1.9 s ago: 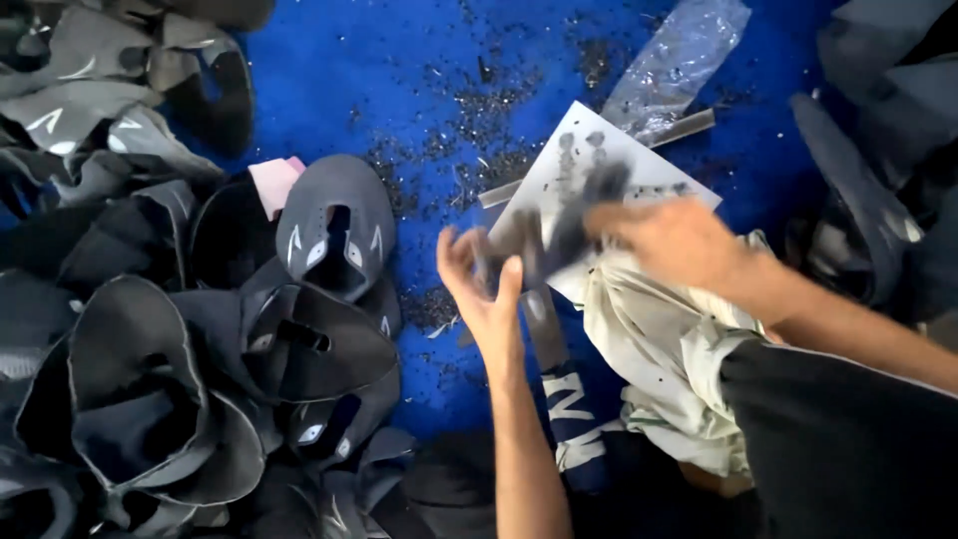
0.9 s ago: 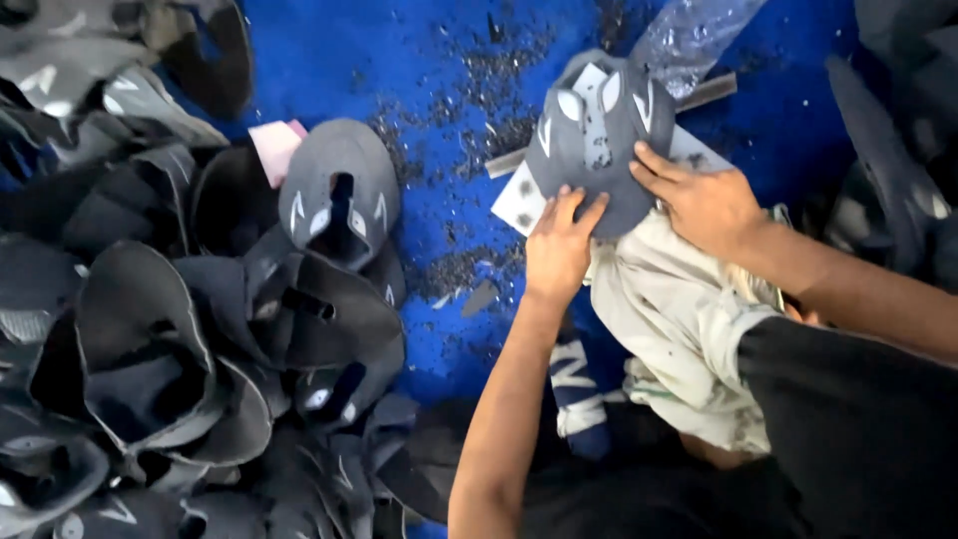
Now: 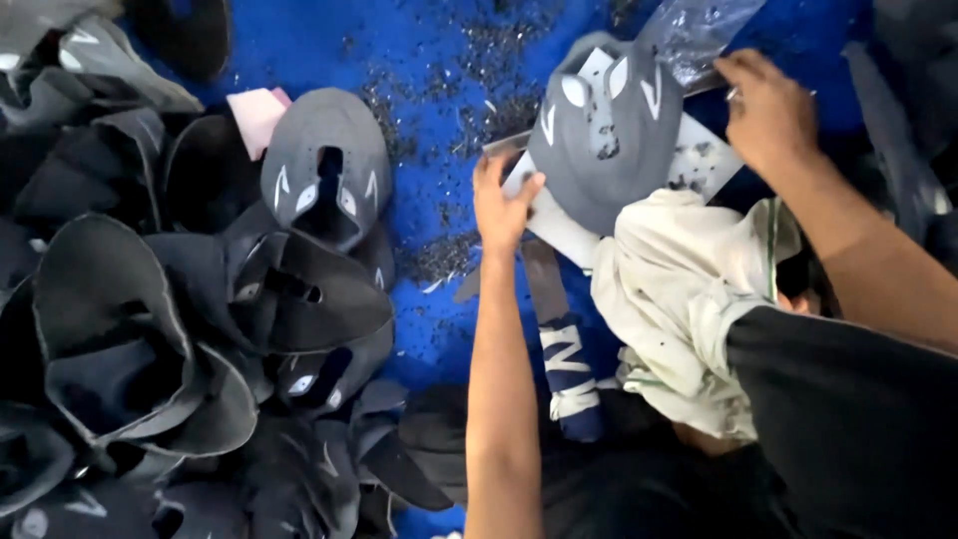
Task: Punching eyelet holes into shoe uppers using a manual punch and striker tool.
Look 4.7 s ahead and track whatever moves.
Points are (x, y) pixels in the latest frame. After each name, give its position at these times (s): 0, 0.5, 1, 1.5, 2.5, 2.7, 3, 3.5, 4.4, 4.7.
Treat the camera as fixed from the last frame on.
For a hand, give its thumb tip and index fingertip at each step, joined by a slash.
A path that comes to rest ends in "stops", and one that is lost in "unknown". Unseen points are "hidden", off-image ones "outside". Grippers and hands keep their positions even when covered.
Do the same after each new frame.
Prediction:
flat metal striker bar with cloth-wrapped handle: (560, 337) (560, 337) (555, 366) (414, 444) (531, 364) (569, 248) (445, 430) (414, 297) (568, 202) (544, 252)
thin metal hole punch: (732, 94) (707, 81) (612, 125) (609, 137) (604, 134) (627, 82) (614, 82) (613, 63) (595, 93) (615, 58)
left hand: (543, 185)/(501, 157) (538, 204)/(499, 184) (585, 377)/(536, 352) (593, 380)/(494, 324) (600, 298)/(558, 287) (607, 284)/(574, 272) (581, 308)/(525, 304) (582, 282)/(537, 279) (606, 241)/(560, 225) (588, 303)/(553, 291)
right hand: (735, 106)/(720, 74) (690, 84)/(684, 74) (601, 136)/(599, 134) (608, 150)/(592, 145) (608, 139)/(593, 138) (613, 99)/(604, 99) (603, 97)/(592, 101) (602, 66)/(597, 69) (591, 89)/(584, 90) (627, 25)/(607, 42)

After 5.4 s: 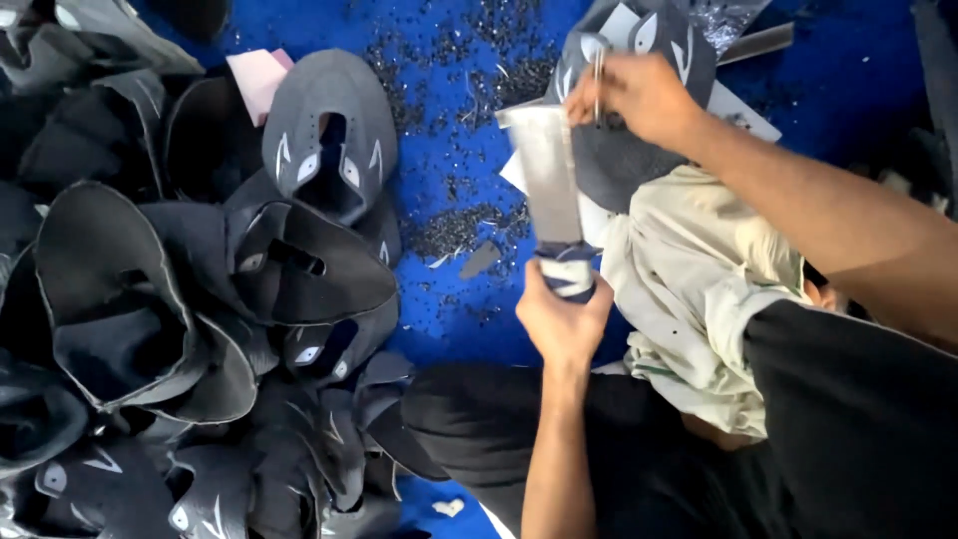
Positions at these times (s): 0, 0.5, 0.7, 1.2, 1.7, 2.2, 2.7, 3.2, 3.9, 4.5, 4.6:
flat metal striker bar with cloth-wrapped handle: (555, 217) (565, 216) (438, 408) (418, 396) (532, 214) (567, 242) (629, 365) stops
thin metal hole punch: (597, 84) (602, 78) (602, 48) (604, 30) (609, 16) (636, 16) (705, 4) hidden hidden hidden hidden
gray shoe upper with white markings: (624, 108) (624, 108) (624, 108) (624, 108) (624, 108) (624, 108) (652, 64) hidden hidden hidden hidden
gray shoe upper with white markings: hidden hidden hidden hidden hidden hidden hidden hidden outside (627, 116) (628, 113)
left hand: (598, 267)/(563, 258) (606, 261)/(568, 254) (584, 276)/(530, 272) (583, 269)/(539, 265) (589, 260)/(547, 252) (595, 291)/(562, 270) (577, 74)/(528, 62) (508, 267)/(513, 260) outside (608, 238)/(627, 198) (611, 250)/(626, 205)
right hand: (592, 99)/(585, 100) (588, 83)/(577, 80) (590, 51)/(584, 58) (591, 22)/(589, 31) outside/(593, 10) (624, 25)/(621, 23) outside (906, 4)/outside outside (691, 179)/(657, 131) (695, 176)/(667, 129)

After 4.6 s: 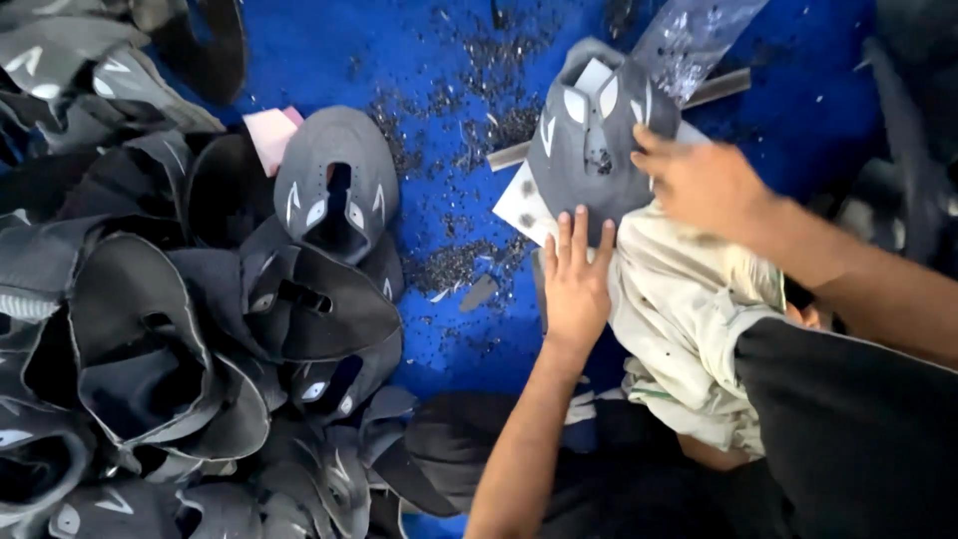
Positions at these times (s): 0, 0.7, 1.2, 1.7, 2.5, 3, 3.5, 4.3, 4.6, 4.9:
flat metal striker bar with cloth-wrapped handle: (579, 401) (535, 320) (570, 249) (444, 436) (570, 220) (590, 196) (463, 435) (429, 483) (538, 238) (496, 395)
thin metal hole punch: hidden (597, 117) (615, 109) (602, 113) (605, 98) (602, 75) (600, 50) (575, 112) stops
left hand: (597, 270)/(607, 226) (589, 377)/(527, 324) (614, 294)/(579, 283) (588, 356)/(516, 353) (607, 273)/(570, 261) (615, 255)/(573, 234) (552, 300)/(515, 298) (561, 401)/(488, 388) (586, 284)/(552, 283) (571, 302)/(530, 293)
right hand: (670, 195)/(640, 152) (591, 128)/(588, 130) (609, 133)/(594, 128) (597, 124)/(590, 131) (599, 111)/(586, 108) (600, 101)/(582, 95) (594, 63)/(585, 67) (565, 118)/(558, 121) (563, 116)/(556, 114) (565, 126)/(558, 127)

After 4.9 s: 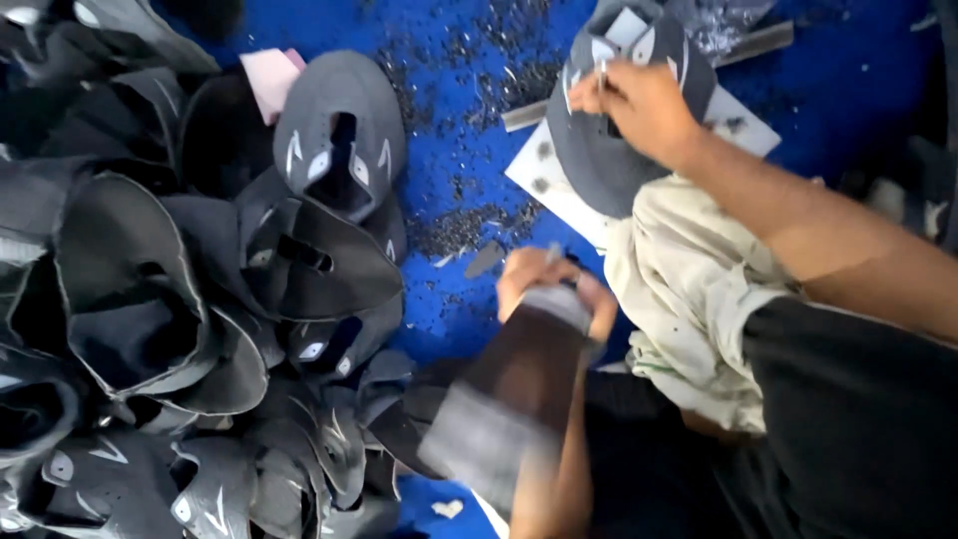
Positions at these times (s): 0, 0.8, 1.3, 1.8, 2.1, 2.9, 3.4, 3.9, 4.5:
flat metal striker bar with cloth-wrapped handle: (519, 374) (568, 198) (549, 215) (579, 130) (580, 370) (589, 339) stops
thin metal hole punch: (602, 81) (610, 45) (605, 38) outside outside (744, 15) (733, 52) (744, 70) (754, 85)
gray shoe upper with white markings: hidden hidden hidden hidden hidden hidden (643, 134) (635, 101) (631, 116)
left hand: (592, 281)/(549, 270) (611, 251)/(572, 242) (597, 254)/(564, 245) (596, 204)/(555, 190) (583, 362)/(541, 343) (533, 271)/(536, 259) (583, 112)/(574, 82) (587, 210)/(607, 169) (585, 204)/(584, 166)
right hand: (593, 94)/(585, 95) (593, 35)/(591, 41) (601, 11)/(594, 27) (603, 40)/(585, 32) outside outside (708, 100)/(674, 45) (715, 173)/(673, 124) (749, 97)/(721, 77)

